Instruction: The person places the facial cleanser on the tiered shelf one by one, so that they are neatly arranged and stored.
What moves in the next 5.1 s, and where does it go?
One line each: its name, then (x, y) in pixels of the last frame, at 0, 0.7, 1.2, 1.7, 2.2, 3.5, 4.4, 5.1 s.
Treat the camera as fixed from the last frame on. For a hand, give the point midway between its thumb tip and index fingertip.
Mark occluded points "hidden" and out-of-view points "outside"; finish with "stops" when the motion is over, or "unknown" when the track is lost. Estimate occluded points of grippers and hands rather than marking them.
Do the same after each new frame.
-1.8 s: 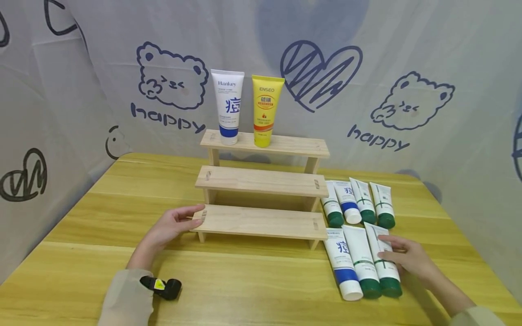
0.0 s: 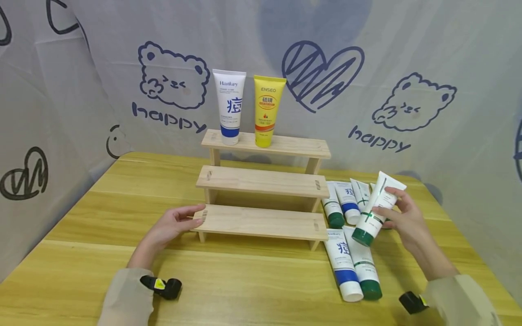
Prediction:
white tube with green cap and green cross lines: (378, 208) (364, 179) (351, 155) (343, 133) (334, 117) (310, 112) stops
right hand: (371, 196) (362, 168) (349, 146) (342, 128) (331, 116) (310, 115) (320, 134) (328, 158)

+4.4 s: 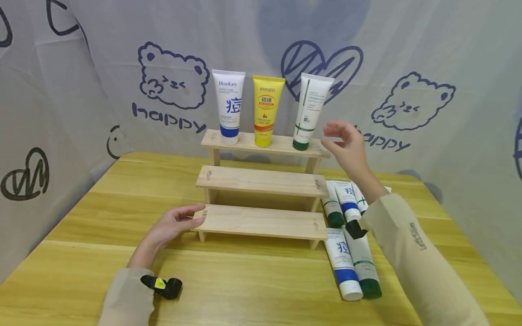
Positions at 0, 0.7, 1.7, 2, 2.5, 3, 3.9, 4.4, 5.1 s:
right hand: (319, 133) (327, 157) (344, 195) (347, 206) (353, 224) (354, 234) (351, 240) (352, 241) (361, 237)

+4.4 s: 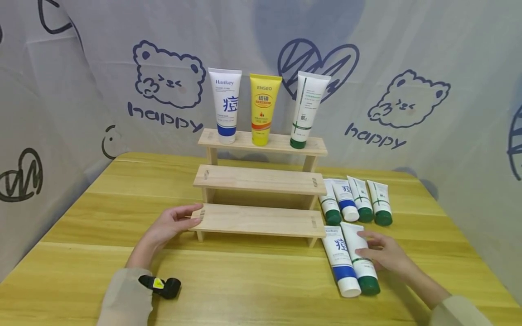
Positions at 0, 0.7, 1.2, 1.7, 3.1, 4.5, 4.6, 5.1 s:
plain white tube with green cap and band: (360, 258) (368, 254) (371, 246) (370, 234) (331, 199) (276, 161) (273, 159) (257, 148)
right hand: (350, 239) (358, 235) (362, 225) (362, 213) (336, 184) (283, 155) (280, 153) (262, 146)

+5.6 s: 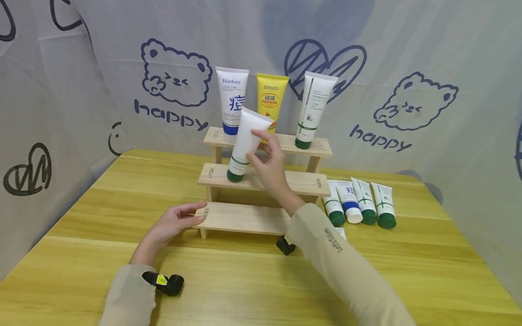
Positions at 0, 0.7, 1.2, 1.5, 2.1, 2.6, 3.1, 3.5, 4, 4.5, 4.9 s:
plain white tube with green cap and band: (247, 145) (228, 144) stops
right hand: (249, 144) (230, 143) (229, 151) (238, 152) (260, 161) (271, 170) (285, 179) (298, 187) (314, 202) (331, 213) (340, 222)

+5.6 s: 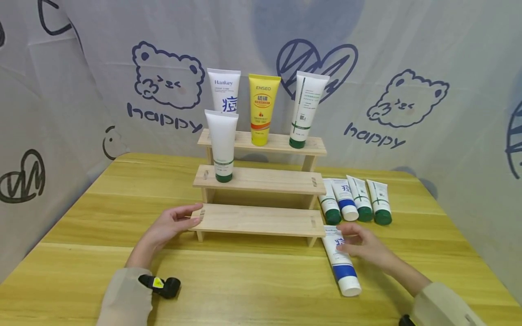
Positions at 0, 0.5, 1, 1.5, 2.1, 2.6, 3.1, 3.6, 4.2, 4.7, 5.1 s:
white and blue Hankey cleanser tube: (340, 260) (340, 260) (341, 260) (349, 254) (352, 230) (340, 212) (325, 190) (311, 173) (295, 156) (280, 148) (267, 147)
right hand: (331, 234) (326, 235) (328, 236) (336, 231) (342, 210) (337, 193) (328, 174) (318, 161) (300, 148) (284, 141) (268, 140)

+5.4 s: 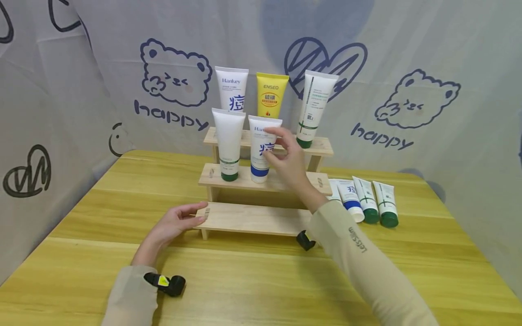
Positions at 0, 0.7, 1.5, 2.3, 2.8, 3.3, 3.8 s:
right hand: (264, 141) (273, 152) (318, 175) (359, 188) (375, 190) (382, 192) (378, 197)

